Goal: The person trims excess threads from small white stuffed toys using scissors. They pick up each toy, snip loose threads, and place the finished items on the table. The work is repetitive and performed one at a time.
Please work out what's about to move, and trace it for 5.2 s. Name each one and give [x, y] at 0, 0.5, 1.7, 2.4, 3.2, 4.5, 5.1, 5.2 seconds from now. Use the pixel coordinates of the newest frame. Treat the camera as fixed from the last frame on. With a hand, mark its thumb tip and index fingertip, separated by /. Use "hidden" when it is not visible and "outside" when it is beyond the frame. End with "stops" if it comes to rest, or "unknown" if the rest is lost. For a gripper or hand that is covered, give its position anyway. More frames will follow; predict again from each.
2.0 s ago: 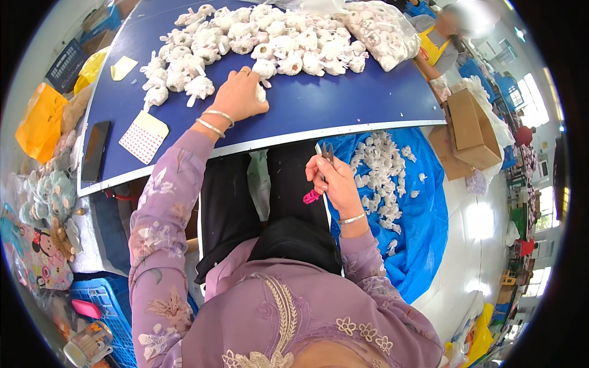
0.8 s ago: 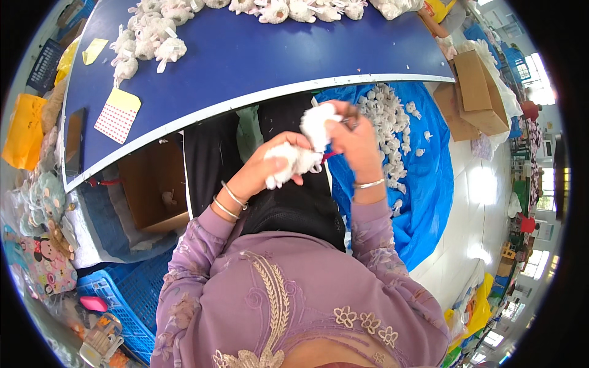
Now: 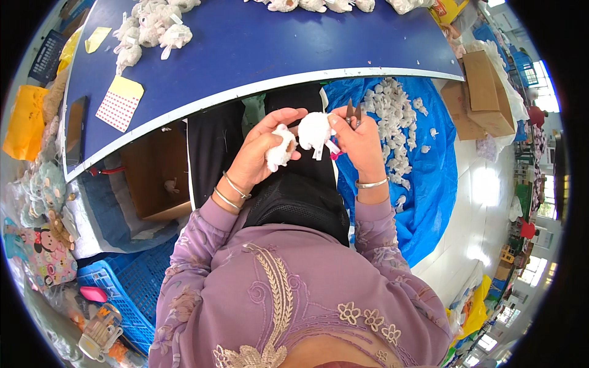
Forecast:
thread snips with pink cord: [353, 116] [336, 118] [401, 117] [328, 130] [348, 123] [353, 116] [318, 102] [311, 103]
small white plush toy: [280, 147] [286, 147] [282, 145] [289, 124] [308, 136] hidden hidden hidden
small white plush toy: [176, 37] [176, 37] [176, 37] [176, 37] [176, 37] [234, 33] [228, 36] [228, 36]
left hand: [281, 135]/[296, 112] [302, 152]/[303, 118] [259, 111]/[292, 105] [296, 144]/[289, 107] [301, 148]/[300, 117] [235, 50]/[237, 31] [251, 110]/[264, 84] [262, 122]/[272, 96]
right hand: [330, 119]/[328, 119] [321, 120]/[320, 127] [376, 118]/[380, 106] [302, 136]/[307, 116] [335, 122]/[336, 128] [334, 119]/[328, 115] [298, 109]/[296, 74] [288, 117]/[288, 84]

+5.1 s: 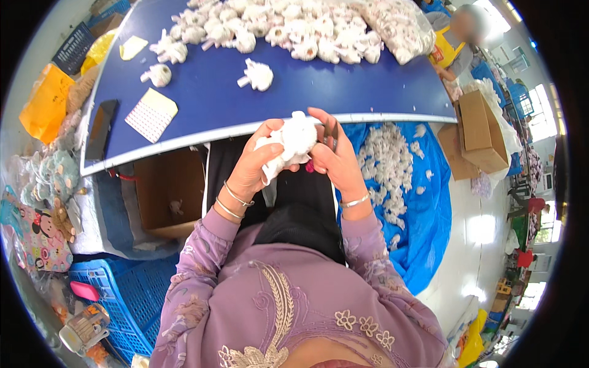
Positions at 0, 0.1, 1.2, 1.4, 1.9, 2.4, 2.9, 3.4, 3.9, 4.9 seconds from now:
thread snips with pink cord: [329, 142] [324, 142] [335, 157] [340, 156] [329, 171] [316, 173] [330, 166] [331, 162] [358, 164] [333, 163]
small white plush toy: [298, 134] [301, 141] [308, 164] [312, 165] [297, 168] [297, 167] [292, 172] [291, 171] [319, 173] hidden
small white plush toy: [272, 156] [275, 164] [280, 180] [277, 180] [278, 184] [285, 189] [283, 191] [281, 190] [289, 190] [295, 164]
left hand: [276, 142]/[287, 122] [284, 153]/[291, 133] [294, 176]/[292, 162] [289, 174]/[289, 165] [279, 163]/[298, 147] [294, 173]/[293, 147] [290, 184]/[293, 146] [288, 184]/[293, 147] [298, 179]/[302, 150] [301, 170]/[301, 147]
right hand: [314, 145]/[312, 116] [305, 151]/[305, 125] [321, 166]/[313, 148] [330, 163]/[321, 148] [322, 172]/[322, 160] [300, 182]/[302, 165] [316, 166]/[315, 172] [309, 166]/[311, 167] [343, 166]/[344, 162] [315, 167]/[313, 157]

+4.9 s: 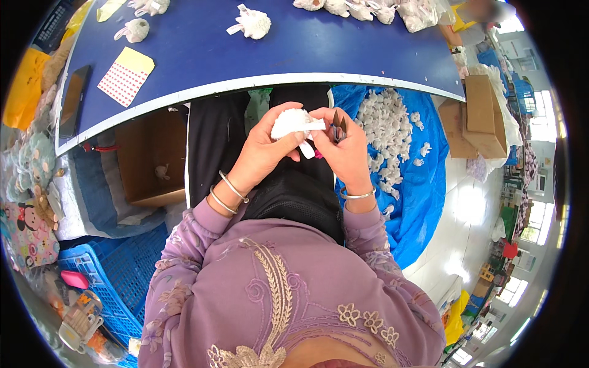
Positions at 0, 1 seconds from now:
left hand: [300, 134]/[301, 107] [288, 134]/[303, 118]

